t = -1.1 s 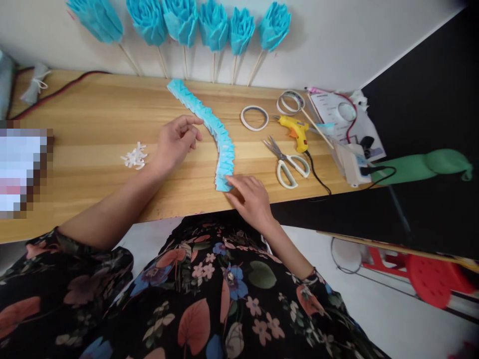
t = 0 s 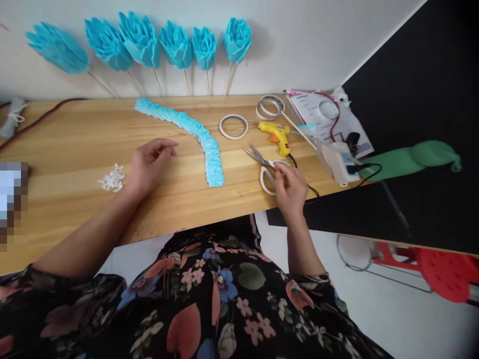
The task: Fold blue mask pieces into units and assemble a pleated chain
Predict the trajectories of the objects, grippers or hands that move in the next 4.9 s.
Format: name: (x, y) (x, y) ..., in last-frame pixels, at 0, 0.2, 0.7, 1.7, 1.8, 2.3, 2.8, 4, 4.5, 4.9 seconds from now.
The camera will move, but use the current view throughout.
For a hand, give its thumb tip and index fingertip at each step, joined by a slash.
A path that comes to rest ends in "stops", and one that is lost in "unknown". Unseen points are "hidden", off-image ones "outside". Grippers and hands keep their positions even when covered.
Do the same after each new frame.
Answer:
white-handled scissors: (267, 166) (267, 166) (267, 166) (267, 166) (267, 166) (267, 166) (267, 166) (249, 195) (248, 185) (245, 199)
thin white tape roll: (234, 127) (234, 127) (235, 126) (252, 144) (250, 145) (237, 141) (221, 130) (242, 153) (246, 158) (241, 152)
left hand: (171, 148)/(178, 148) (182, 149)/(190, 150) (231, 140)/(234, 139) (241, 136)/(231, 139) (241, 135)/(228, 141) (224, 124)/(209, 149) (209, 120)/(210, 149) (215, 156)/(229, 167) (227, 167)/(234, 169) (227, 164)/(229, 169)
right hand: (278, 173)/(272, 165) (277, 173)/(271, 165) (276, 174)/(267, 168) (276, 175)/(267, 170) (275, 175)/(266, 170) (278, 175)/(276, 164) (270, 179)/(270, 164) (255, 209)/(229, 194) (252, 194)/(227, 183) (257, 216)/(225, 199)

